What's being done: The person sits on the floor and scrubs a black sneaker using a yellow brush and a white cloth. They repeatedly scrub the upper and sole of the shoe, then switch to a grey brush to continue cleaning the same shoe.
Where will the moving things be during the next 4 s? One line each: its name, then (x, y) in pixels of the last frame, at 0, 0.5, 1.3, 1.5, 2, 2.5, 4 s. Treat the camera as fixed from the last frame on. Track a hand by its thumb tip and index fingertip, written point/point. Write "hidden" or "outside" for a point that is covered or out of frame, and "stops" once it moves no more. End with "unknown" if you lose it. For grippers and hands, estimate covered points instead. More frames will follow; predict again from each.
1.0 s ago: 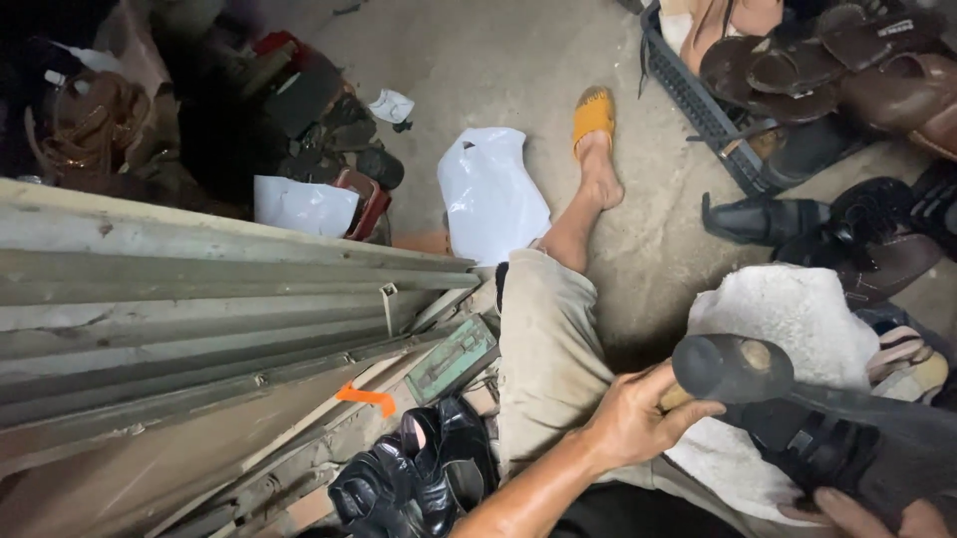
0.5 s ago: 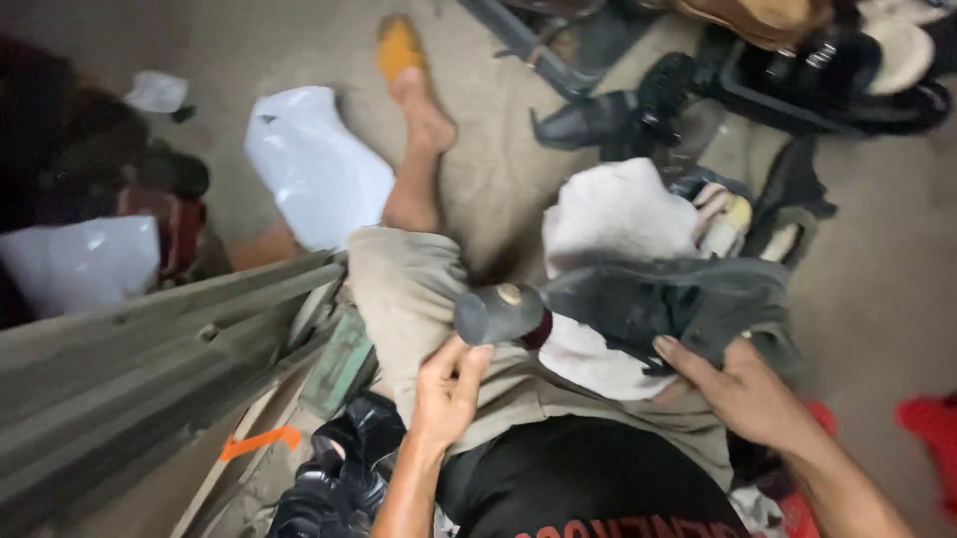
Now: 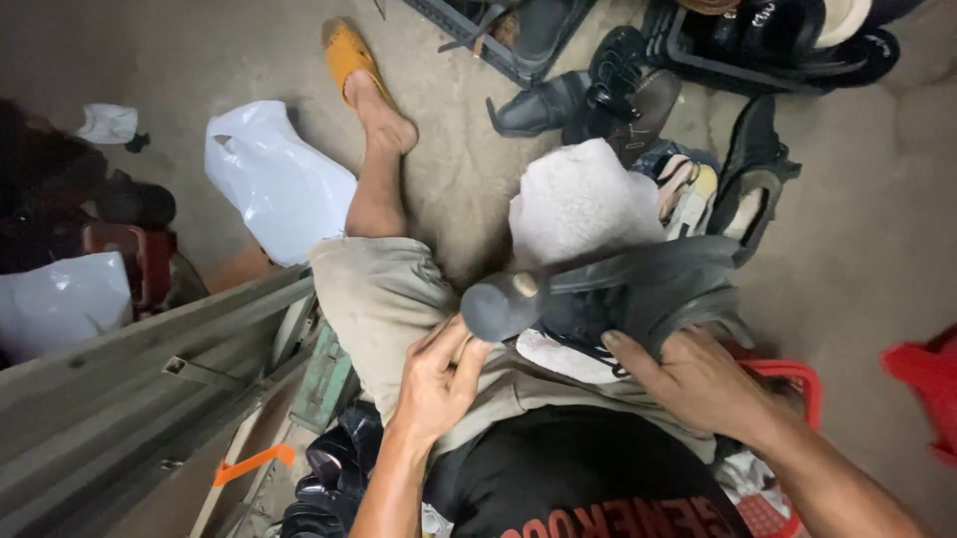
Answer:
black rubber mallet with wooden handle: (499, 306) (537, 316) (535, 267) (532, 307) (551, 253) (593, 251) (542, 251)
black lace-up sneaker: (636, 299) (627, 287) (603, 298) (610, 295) (611, 295) (620, 294) (588, 292)
left hand: (482, 339)/(493, 318) (508, 344)/(514, 300) (510, 305)/(520, 309) (518, 331)/(523, 338) (543, 295)/(533, 316) (584, 304)/(553, 251) (546, 293)/(538, 298)
right hand: (614, 342)/(678, 362) (604, 338)/(631, 358) (608, 305)/(645, 322) (610, 296)/(639, 304) (617, 297)/(646, 300) (621, 301)/(645, 293) (599, 304)/(616, 289)

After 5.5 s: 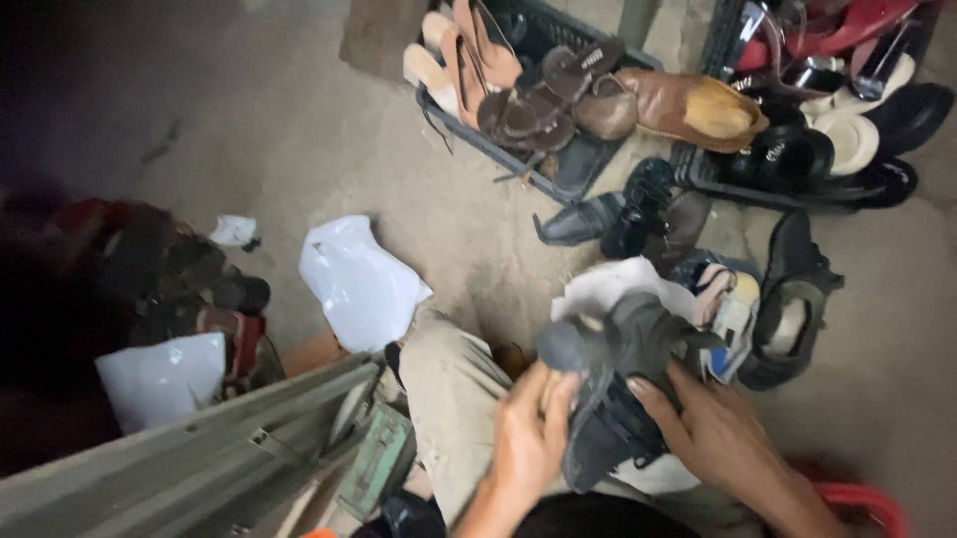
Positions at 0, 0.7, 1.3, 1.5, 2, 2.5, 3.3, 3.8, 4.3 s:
black rubber mallet with wooden handle: (571, 345) (573, 356) (572, 335) (565, 354) (557, 387) (577, 368) (587, 348) (581, 312) (495, 302)
black lace-up sneaker: (624, 386) (675, 413) (671, 365) (680, 346) (674, 336) (675, 339) (656, 337) (653, 338) (670, 343)
left hand: (572, 378)/(569, 385) (579, 385)/(580, 389) (573, 376)/(574, 353) (567, 389)/(567, 362) (550, 415)/(559, 389) (571, 405)/(567, 367) (580, 390)/(573, 398) (582, 361)/(584, 347) (503, 342)/(501, 336)
right hand: (639, 393)/(648, 367) (662, 418)/(661, 399) (669, 419)/(669, 402) (649, 406)/(677, 386) (611, 416)/(646, 403) (625, 423)/(645, 419) (647, 444)/(678, 446) (653, 445)/(687, 452) (663, 449)/(683, 454)

